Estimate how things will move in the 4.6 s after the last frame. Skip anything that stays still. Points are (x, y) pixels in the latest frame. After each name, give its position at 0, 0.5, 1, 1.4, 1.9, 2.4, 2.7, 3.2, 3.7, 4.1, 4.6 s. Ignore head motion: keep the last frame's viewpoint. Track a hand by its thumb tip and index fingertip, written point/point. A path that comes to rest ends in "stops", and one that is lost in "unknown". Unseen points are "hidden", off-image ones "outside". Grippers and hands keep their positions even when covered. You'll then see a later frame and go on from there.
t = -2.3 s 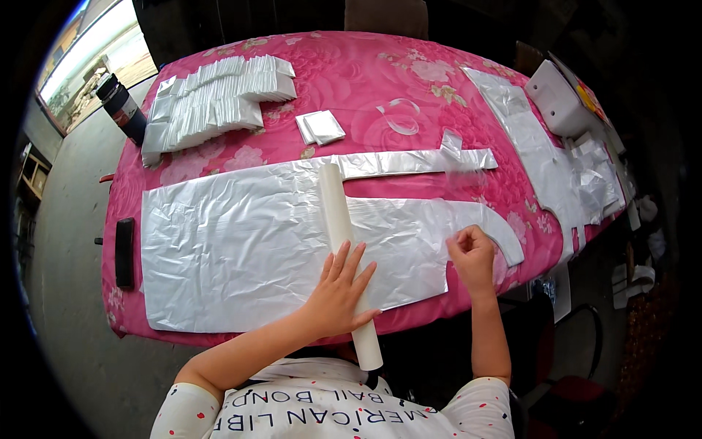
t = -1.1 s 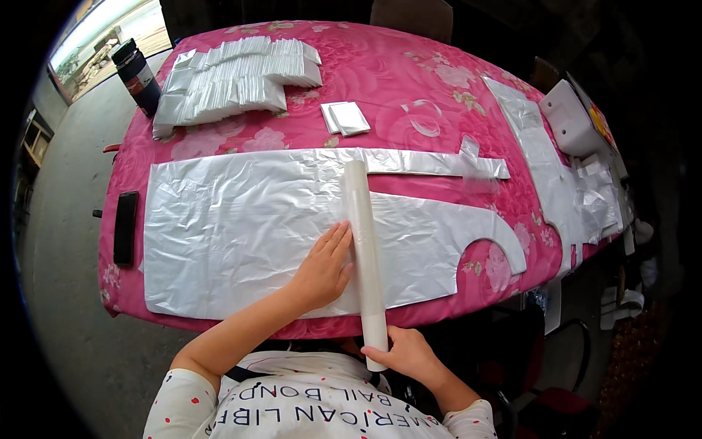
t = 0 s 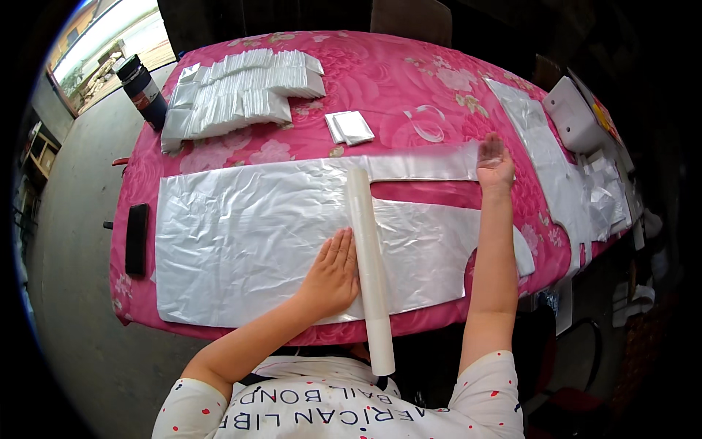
white plastic pipe: (371, 269) (371, 269) (371, 269) (371, 269) (318, 265) (222, 274) (189, 268) (176, 275) (232, 259) (262, 291) (258, 310)
thin white plastic apron: (302, 236) (290, 237) (282, 235) (279, 236) (277, 249) (231, 249) (203, 245) (193, 236) (248, 223) (279, 260) (277, 271)
left hand: (354, 277)/(351, 239) (358, 275)/(353, 240) (360, 272)/(355, 235) (321, 178)/(343, 185) (251, 203)/(278, 207) (171, 330)/(189, 321) (208, 353)/(179, 327) (169, 363)/(208, 338) (224, 348)/(250, 332) (236, 336)/(264, 343) (240, 360)/(259, 353)
right hand: (503, 147)/(495, 135) (273, 180)/(267, 166) (193, 300)/(186, 269) (378, 282)/(376, 252) (297, 325)/(281, 294) (230, 293)/(210, 269) (163, 276)/(156, 256) (156, 243)/(164, 231) (206, 265)/(217, 244) (279, 216)/(285, 208) (294, 209)/(295, 210)

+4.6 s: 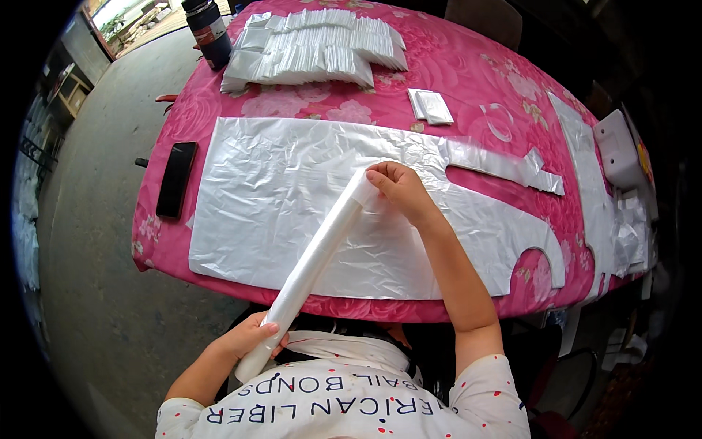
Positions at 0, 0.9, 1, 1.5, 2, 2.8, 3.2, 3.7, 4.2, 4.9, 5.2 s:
white plastic pipe: (304, 274) (316, 329) (338, 310) (354, 239) (355, 245) (374, 254) (362, 163) (365, 156) stops
thin white plastic apron: (327, 236) (399, 201) (381, 207) (363, 204) (355, 210) (355, 218) (351, 228) (350, 230) (351, 255) (352, 219) (353, 219)
left hand: (278, 326)/(294, 321) (253, 355)/(262, 335) (268, 332)/(278, 304) (332, 301)/(347, 257) (347, 330)/(351, 277) (341, 319)/(364, 290) (343, 318)/(367, 300) (325, 311)/(351, 295) (339, 299)/(346, 243) (354, 270)/(346, 223) (340, 247)/(348, 214)
right hand: (369, 174)/(367, 177) (463, 151)/(461, 152) (445, 150)/(443, 151) (399, 151)/(400, 153) (381, 199)/(389, 170) (396, 268)/(386, 239) (375, 175)/(361, 152) (371, 269)/(345, 251) (366, 270)/(356, 254) (363, 237)/(371, 221) (370, 234)/(355, 208)

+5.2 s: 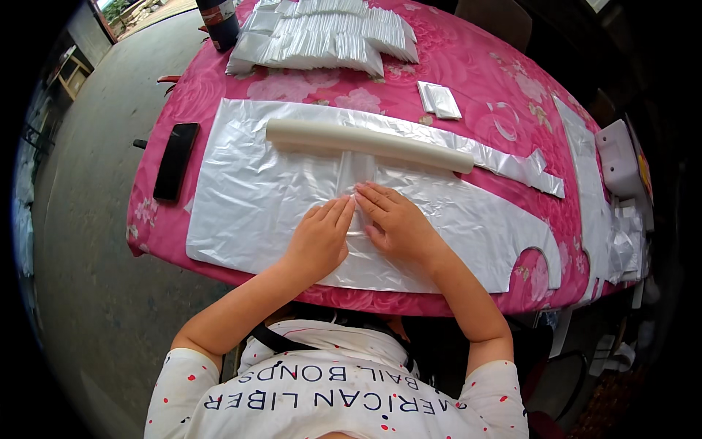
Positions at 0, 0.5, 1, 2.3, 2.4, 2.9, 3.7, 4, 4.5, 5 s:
white plastic pipe: (372, 144) (372, 144) (372, 144) (372, 144) (372, 144) (372, 144) (372, 144) (372, 144) (380, 210) (422, 234)
thin white plastic apron: (355, 209) (354, 235) (354, 212) (349, 211) (349, 210) (278, 275) (446, 105) (446, 107) stops
thin white plastic apron: (313, 192) (313, 192) (313, 192) (313, 192) (313, 192) (313, 192) (313, 192) (313, 192) (313, 192) (448, 217)
left hand: (343, 237)/(352, 203) (331, 263)/(349, 244) (339, 219)/(322, 183) (302, 299)/(316, 284) (297, 302)/(309, 289) (270, 312)/(269, 306) (288, 312)/(294, 304) (289, 311)/(294, 305) (365, 276)/(367, 228) (421, 292)/(429, 253)
right hand: (374, 225)/(360, 197) (372, 252)/(357, 245) (364, 218)/(373, 227) (343, 223)/(352, 191) (334, 223)/(345, 187) (257, 315)/(256, 293) (452, 99)/(454, 100) (445, 109)/(455, 102) (409, 279)/(413, 248) (529, 245)/(537, 232)

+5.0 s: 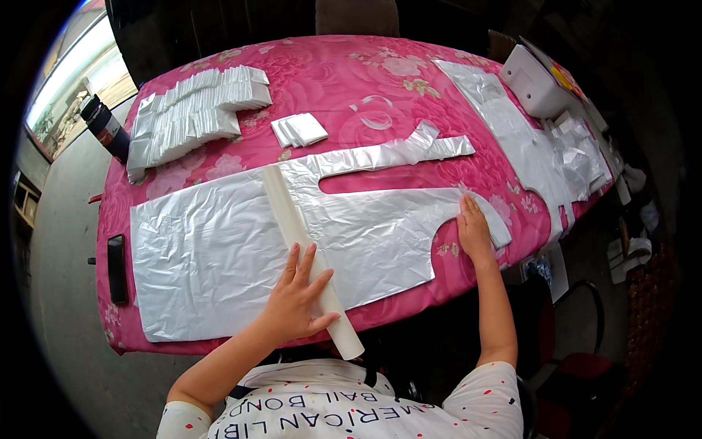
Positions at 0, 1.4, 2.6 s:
thin white plastic apron: (324, 236) (273, 255) (261, 250)
left hand: (336, 313)/(329, 275) (184, 290)/(186, 291) (315, 278)/(305, 240)
right hand: (457, 216)/(460, 199) (332, 341)/(356, 318) (336, 305)/(353, 309)

